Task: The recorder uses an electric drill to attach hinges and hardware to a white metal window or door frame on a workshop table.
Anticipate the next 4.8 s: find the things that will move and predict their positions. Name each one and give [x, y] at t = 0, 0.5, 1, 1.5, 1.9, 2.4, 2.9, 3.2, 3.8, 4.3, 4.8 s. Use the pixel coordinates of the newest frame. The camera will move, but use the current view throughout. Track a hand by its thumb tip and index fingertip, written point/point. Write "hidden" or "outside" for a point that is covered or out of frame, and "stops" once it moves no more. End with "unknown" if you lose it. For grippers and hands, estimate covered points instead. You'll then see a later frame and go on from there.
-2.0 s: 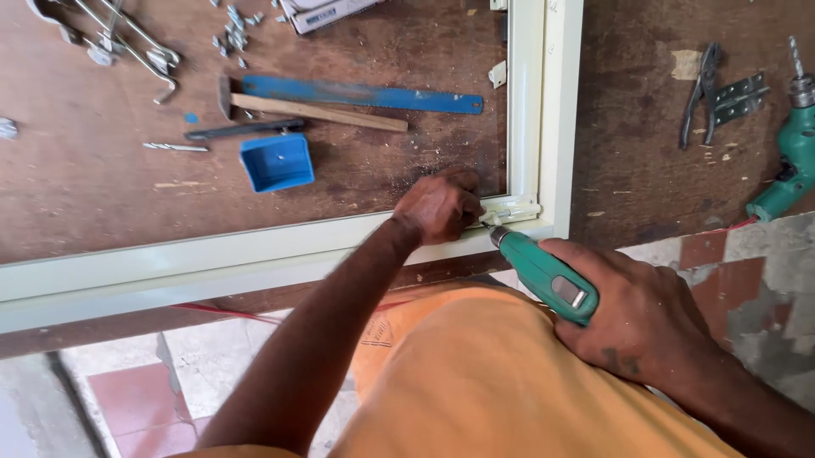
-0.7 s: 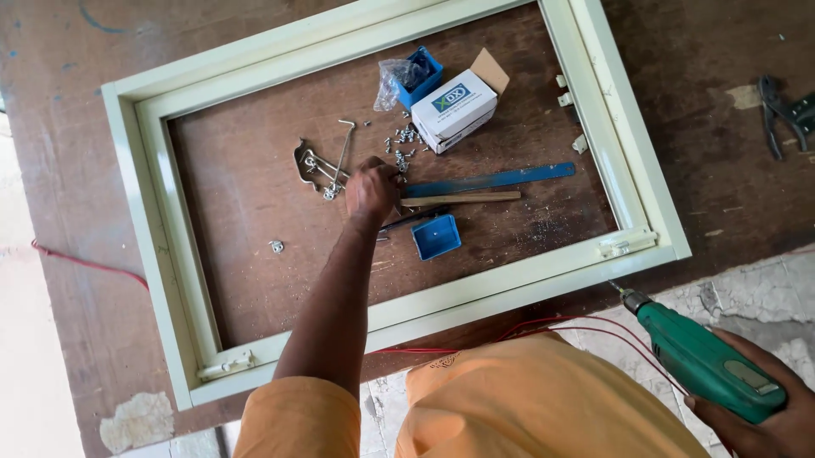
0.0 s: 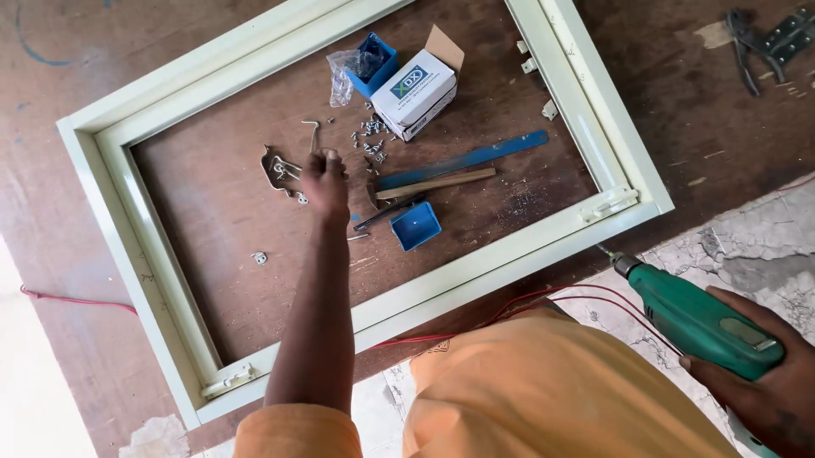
green electric drill: [698, 321] [694, 326] [694, 324] [705, 320] [743, 344] [763, 337] [745, 285] [714, 257] [709, 246] [697, 248] [681, 251]
small metal screw: hidden hidden hidden hidden [544, 232] [567, 250] [620, 238] [610, 235] [612, 231] [614, 232] [607, 234]
left hand: [334, 152]/[338, 156] [352, 163]/[352, 164] [363, 177]/[351, 170] [365, 173]/[363, 170] [536, 218]/[547, 225] [580, 230]/[589, 236] [590, 286]/[548, 240] [591, 289]/[547, 246] [599, 284]/[549, 250] [561, 263]/[556, 252] [562, 263]/[555, 250]
right hand: [686, 363]/[710, 299] [685, 367]/[708, 301] [686, 362]/[715, 299] [701, 363]/[729, 298] [745, 397]/[773, 319] [774, 394]/[785, 313] [756, 328]/[756, 254] [726, 298]/[720, 228] [729, 286]/[712, 216] [741, 281]/[683, 219] [746, 281]/[665, 222]

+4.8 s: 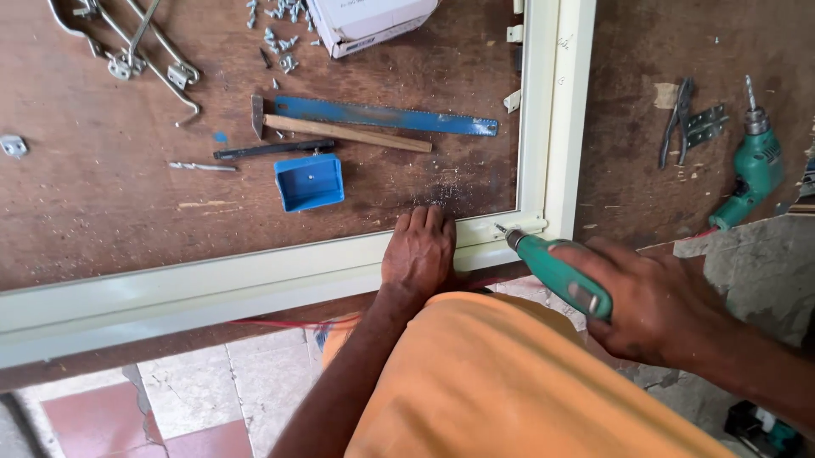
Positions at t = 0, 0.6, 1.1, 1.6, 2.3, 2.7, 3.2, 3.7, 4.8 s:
green electric drill: [560, 272] [570, 252] [577, 248] [686, 281] [637, 306] [644, 306] [642, 283] [623, 275] [610, 269]
small metal screw: [498, 226] [497, 224] [503, 223] [480, 217] hidden hidden hidden hidden hidden
small metal screw: hidden hidden hidden hidden [483, 210] [494, 207] [546, 225] [541, 227] [533, 213]
left hand: [444, 241]/[442, 225] [444, 240]/[441, 226] [448, 246]/[439, 228] [399, 196]/[404, 184] [479, 202]/[474, 160] [491, 202]/[481, 159] [470, 265]/[454, 210] [474, 266]/[454, 215] [460, 257]/[457, 216]
right hand: [599, 319]/[560, 240] [602, 296]/[568, 222] [610, 298]/[580, 225] [674, 324]/[702, 249] [644, 353]/[654, 278] [644, 353]/[660, 279] [638, 326]/[657, 255] [620, 316]/[637, 246] [609, 303]/[615, 238]

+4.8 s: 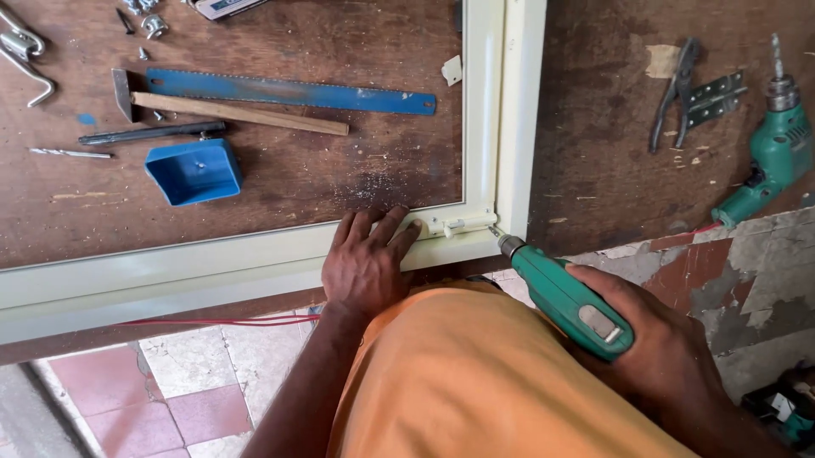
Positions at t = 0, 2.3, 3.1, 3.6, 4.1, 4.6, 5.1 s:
green electric drill: [569, 302] hidden [141, 390] [387, 379] [226, 422] outside outside
left hand: [414, 268]/[414, 223] [309, 326]/[313, 271] outside outside outside outside outside

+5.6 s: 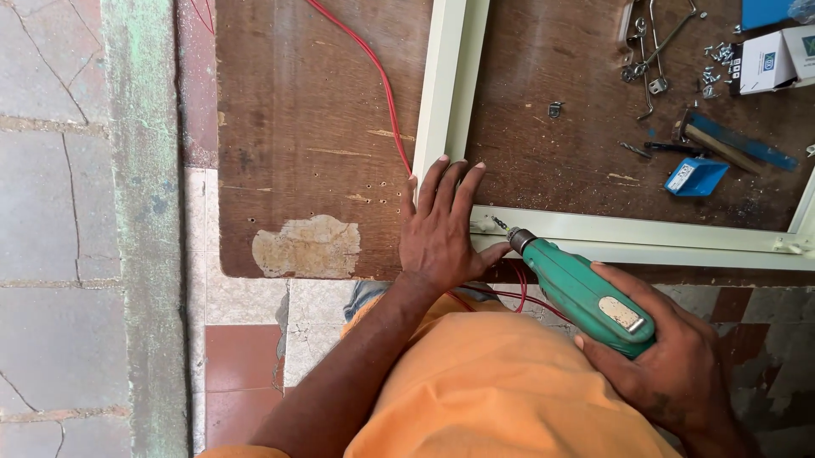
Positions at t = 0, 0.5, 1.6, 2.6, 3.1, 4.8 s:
green electric drill: [586, 294] [573, 283] [548, 270] [541, 268] [536, 262] [750, 263]
small metal screw: [495, 220] [488, 215] [473, 210] [475, 211] [468, 208] hidden
left hand: [510, 244]/[478, 165] [506, 237]/[476, 162] [594, 335]/[561, 263] [577, 328]/[553, 260] [580, 318]/[552, 252] [47, 338]/[30, 339]
right hand: [577, 339]/[603, 269] [567, 324]/[590, 257] [582, 314]/[593, 261] [592, 311]/[589, 251] [573, 304]/[577, 251] outside/[775, 184]

